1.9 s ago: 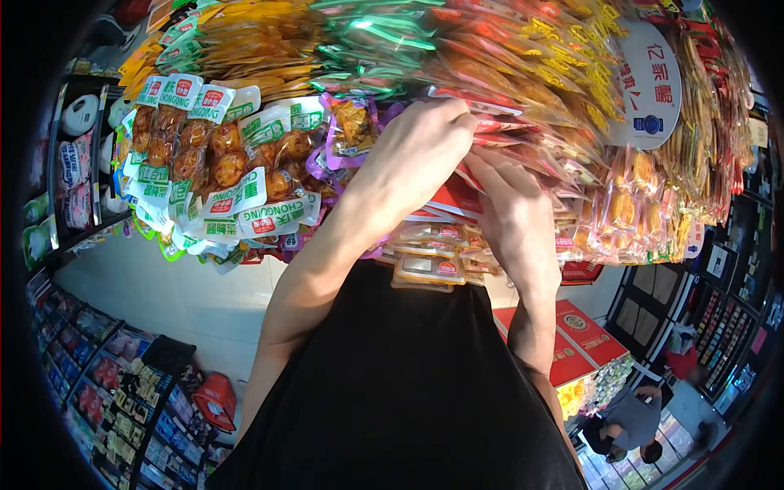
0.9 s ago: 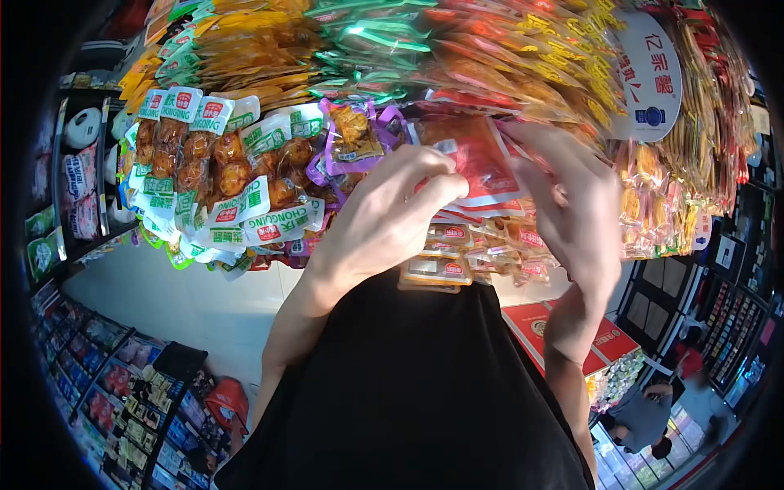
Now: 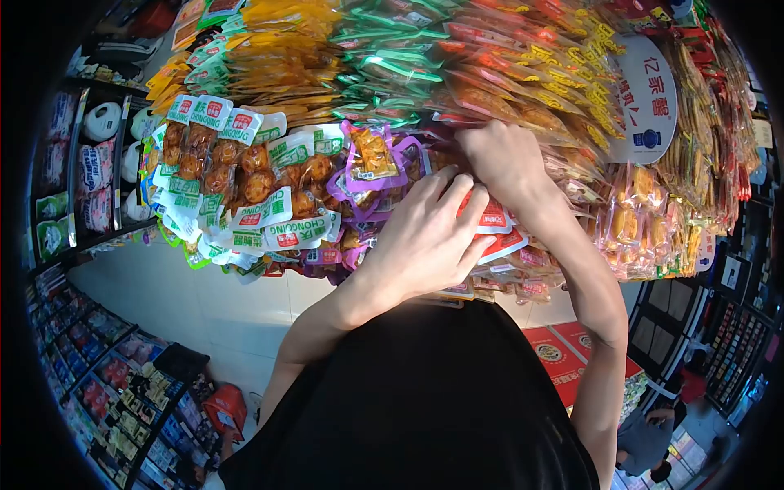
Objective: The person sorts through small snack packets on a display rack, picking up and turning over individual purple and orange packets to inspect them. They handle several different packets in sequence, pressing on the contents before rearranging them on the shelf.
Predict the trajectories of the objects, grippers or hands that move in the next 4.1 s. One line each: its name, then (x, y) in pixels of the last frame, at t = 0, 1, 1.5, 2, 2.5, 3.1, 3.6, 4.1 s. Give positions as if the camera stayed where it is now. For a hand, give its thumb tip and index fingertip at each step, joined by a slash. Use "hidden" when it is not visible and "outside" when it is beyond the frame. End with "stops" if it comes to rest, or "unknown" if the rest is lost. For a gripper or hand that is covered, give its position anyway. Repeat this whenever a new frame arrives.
red snack packet with white edges: (488, 213) (460, 182) (463, 182) (476, 167) (471, 138) stops
red snack packet with white edges: (501, 243) (501, 243) (501, 243) (501, 243) (501, 243) (502, 224) (471, 201) (458, 207)
left hand: (483, 240)/(480, 189) (450, 200)/(468, 180) (464, 203)/(467, 178) (445, 200)/(462, 183) (439, 184)/(466, 163) (470, 239)/(494, 213) (427, 214)/(465, 185) (442, 210)/(440, 166)
right hand: (474, 151)/(476, 151) (498, 178)/(484, 149) (492, 179)/(479, 153) (505, 160)/(496, 153) (494, 198)/(493, 161) (497, 173)/(504, 159) (505, 174)/(504, 163) (515, 189)/(503, 155)

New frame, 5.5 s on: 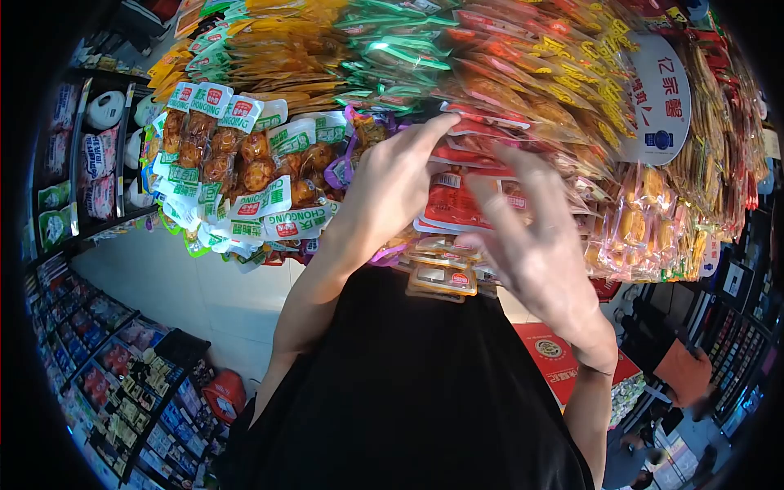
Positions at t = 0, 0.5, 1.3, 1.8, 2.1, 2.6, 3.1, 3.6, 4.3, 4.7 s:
purple-edged snack packet: (369, 136) (369, 136) (369, 136) (369, 136) (369, 136) (369, 136) (379, 143) (382, 172) (412, 236) (408, 266)
red snack packet with white edges: (458, 202) (463, 180) (466, 193) (463, 190) (461, 176) (466, 176) (467, 178) (459, 191) stops
left hand: (430, 160)/(453, 116) (420, 216)/(423, 195) (426, 205)/(434, 195) (408, 211)/(420, 204) (410, 233)/(434, 215) (402, 229)/(424, 213) (379, 192)/(380, 147) (381, 210)/(366, 177) (414, 245)/(406, 202) (405, 246)/(407, 225)
right hand: (479, 231)/(480, 183) (494, 185)/(482, 159) (475, 227)/(462, 204) (471, 226)/(473, 210) (477, 205)/(472, 186) (484, 199)/(474, 179) (485, 198)/(474, 181) (483, 250)/(482, 224) (427, 260)/(438, 217) (436, 255)/(443, 243)

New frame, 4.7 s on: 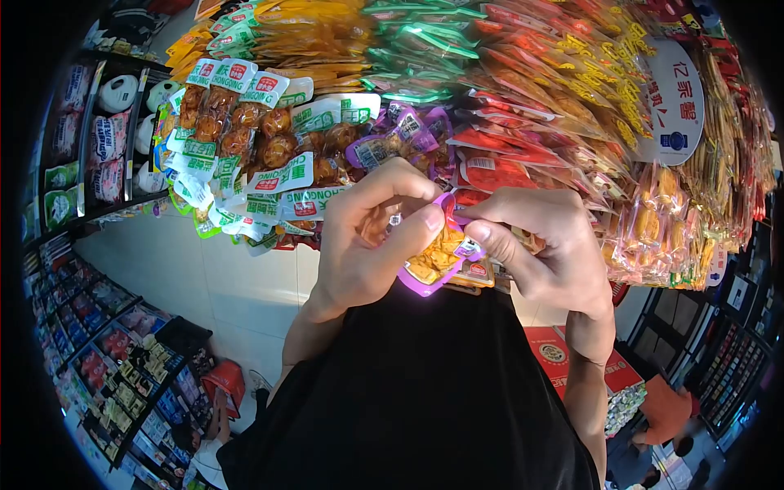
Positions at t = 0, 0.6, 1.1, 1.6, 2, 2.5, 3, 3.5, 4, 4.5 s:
purple-edged snack packet: (436, 245) (443, 226) (435, 216) (436, 198) (437, 182) (436, 206) (439, 211) (436, 217) (430, 162) (420, 147)
left hand: (435, 222)/(439, 201) (444, 222)/(444, 196) (442, 231)/(433, 210) (432, 214)/(421, 186) (436, 211)/(425, 162) (431, 212)/(422, 170) (412, 212)/(424, 207) (414, 216)/(427, 197) (391, 178)/(377, 155) (394, 195)/(399, 139)
right hand: (468, 232)/(473, 221) (479, 193)/(482, 207) (459, 232)/(479, 208) (451, 211)/(468, 180) (455, 207)/(459, 176) (477, 218)/(460, 190) (484, 226)/(475, 223) (483, 233)/(469, 236) (454, 200)/(464, 143) (445, 131)/(445, 99)

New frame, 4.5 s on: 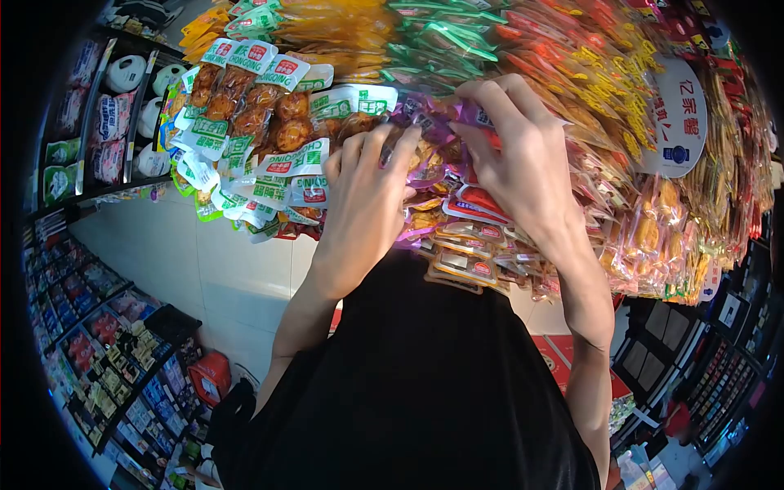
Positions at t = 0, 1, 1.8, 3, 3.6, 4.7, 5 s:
purple-edged snack packet: (439, 141) (424, 182) (423, 124) (439, 121) stops
purple-edged snack packet: hidden hidden hidden (427, 191) (427, 186) (445, 242) (446, 233)
left hand: (406, 187)/(417, 131) (410, 201)/(421, 164) (405, 181)/(427, 143) (450, 223)/(451, 186) (430, 194)/(447, 184) (443, 269)/(447, 247) (448, 251)/(435, 212)
right hand: (465, 126)/(468, 95) (453, 178)/(460, 148) (455, 134)/(450, 115) (460, 163)/(466, 123) (475, 152)/(464, 135) (459, 273)/(463, 227) (465, 262)/(465, 211)

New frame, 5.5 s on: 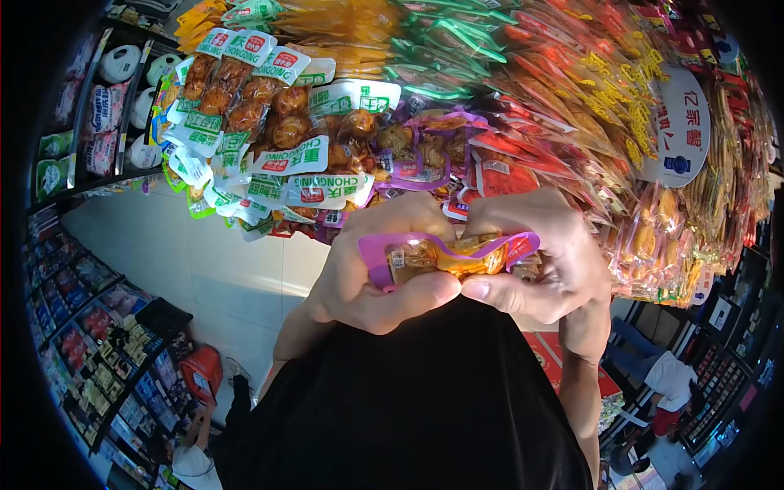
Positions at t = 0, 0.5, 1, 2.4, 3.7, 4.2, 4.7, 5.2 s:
purple-edged snack packet: (447, 256) (431, 234) (419, 202) (428, 142) stops
orange-edged clear snack packet: (457, 269) (457, 269) (457, 269) (457, 269) (439, 283) (468, 282) (470, 264) (468, 272)
left hand: (448, 285)/(444, 242) (435, 263)/(426, 227) (411, 216)/(409, 189) (416, 247)/(428, 253) (433, 312)/(425, 305) (461, 332)/(502, 286) (501, 289)/(482, 234) (505, 303)/(498, 255)
right hand: (461, 294)/(470, 255) (443, 269)/(453, 252) (425, 229)/(445, 202) (463, 296)/(460, 265) (479, 270)/(479, 257) (527, 294)/(534, 216) (518, 288)/(517, 258) (514, 300)/(518, 274)

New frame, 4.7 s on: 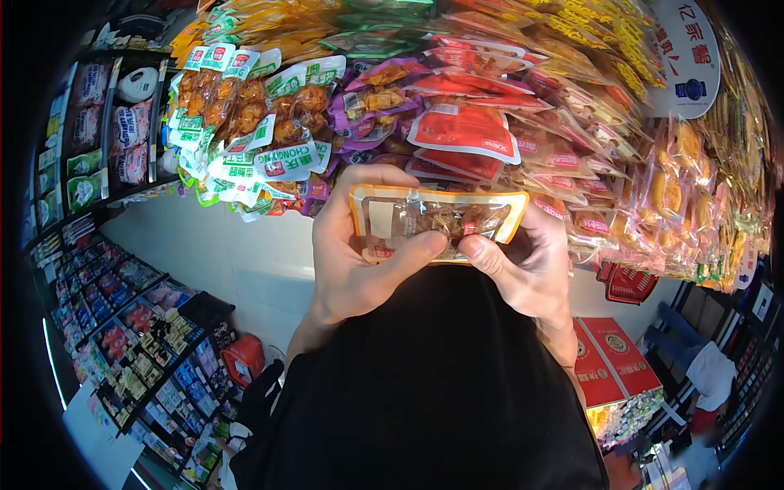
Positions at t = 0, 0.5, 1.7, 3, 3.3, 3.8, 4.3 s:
orange-edged clear snack packet: (436, 225) (438, 238) (427, 244) (452, 247) (443, 244) (450, 253) (451, 248)
left hand: (435, 244)/(406, 180) (444, 262)/(433, 204) (440, 253)/(439, 231) (461, 263)/(454, 227) (449, 253)/(443, 234) (447, 258)/(445, 244) (450, 247)/(457, 217)
right hand: (459, 243)/(459, 207) (456, 259)/(461, 226) (455, 252)/(458, 241) (469, 254)/(485, 243) (461, 252)/(479, 246) (466, 261)/(480, 254) (471, 249)/(467, 229)

